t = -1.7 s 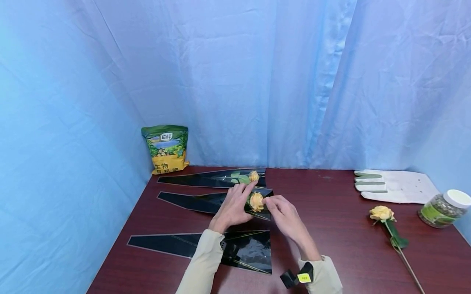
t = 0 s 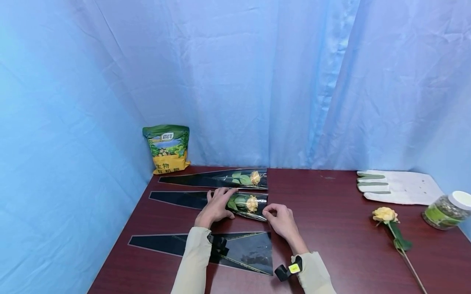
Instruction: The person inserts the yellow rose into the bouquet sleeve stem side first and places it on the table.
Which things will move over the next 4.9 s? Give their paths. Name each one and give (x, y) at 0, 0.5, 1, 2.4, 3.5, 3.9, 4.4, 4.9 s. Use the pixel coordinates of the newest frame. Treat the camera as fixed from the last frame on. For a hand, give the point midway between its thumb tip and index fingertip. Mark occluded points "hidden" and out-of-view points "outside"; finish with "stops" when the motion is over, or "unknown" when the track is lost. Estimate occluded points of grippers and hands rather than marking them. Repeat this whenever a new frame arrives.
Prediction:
black bouquet sleeve: (212, 247) (212, 247) (212, 247) (212, 247) (199, 246) (199, 246) (197, 246) (196, 248)
left hand: (241, 200) (240, 199) (239, 197) (257, 234) (261, 253) unknown
right hand: (266, 211) (267, 209) (276, 220) (274, 248) (272, 240) (270, 233) (265, 241) (266, 232)

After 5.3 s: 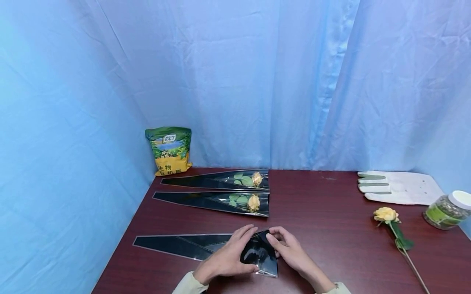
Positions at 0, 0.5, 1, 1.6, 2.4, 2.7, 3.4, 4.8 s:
right hand: (271, 232) (273, 229) (273, 226) (271, 228) (271, 231) (274, 231) (274, 233) (283, 240)

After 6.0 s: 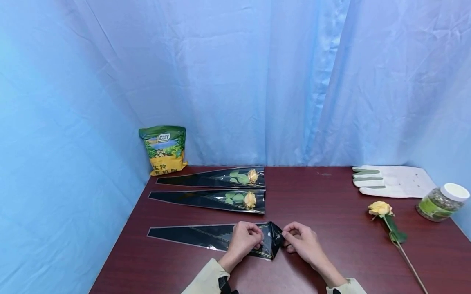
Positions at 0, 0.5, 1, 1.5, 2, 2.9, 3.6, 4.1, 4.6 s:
right hand: (285, 231) (296, 228) (341, 227) (354, 231) (285, 232) (284, 238) (285, 236) (285, 232) (330, 226)

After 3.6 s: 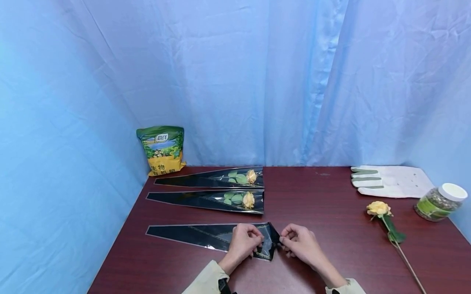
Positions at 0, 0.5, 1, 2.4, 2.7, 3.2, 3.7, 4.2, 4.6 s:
yellow rose: (394, 239) (394, 239) (394, 239) (394, 239) (393, 239) (391, 238) (390, 237) (386, 231) (382, 223)
right hand: (283, 237) (283, 233) (329, 227) unknown

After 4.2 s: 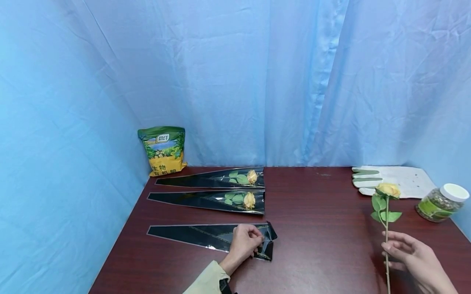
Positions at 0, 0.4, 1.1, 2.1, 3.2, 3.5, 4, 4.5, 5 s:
yellow rose: (387, 231) (383, 224) (383, 216) (357, 208) (322, 209) (321, 211) (314, 212) (296, 213) (287, 217)
left hand: (267, 237) (267, 237) (267, 237) (267, 237) (267, 234) (266, 232) (271, 224) stops
right hand: (379, 234) (378, 227) (375, 217) (345, 208) (307, 213) (306, 213) (301, 213) (292, 213) (285, 215)

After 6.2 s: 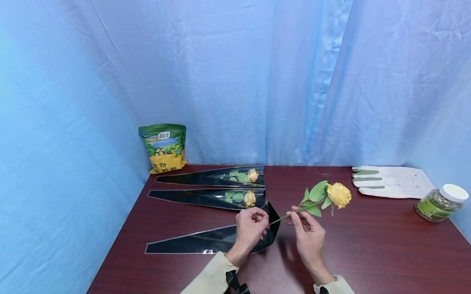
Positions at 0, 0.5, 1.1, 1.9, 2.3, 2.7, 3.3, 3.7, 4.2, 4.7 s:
black bouquet sleeve: (213, 240) (212, 241) (210, 241) (213, 244) (212, 242) (213, 233) (212, 232) (213, 230) (215, 228) (215, 227)
yellow rose: (297, 211) (286, 214) (288, 211) (299, 211) (286, 215) (275, 217) (276, 217) (273, 219) stops
right hand: (295, 210) (285, 214) (293, 209) (303, 209) (292, 213) (282, 217) (292, 212) (289, 214) (285, 213) (281, 215)

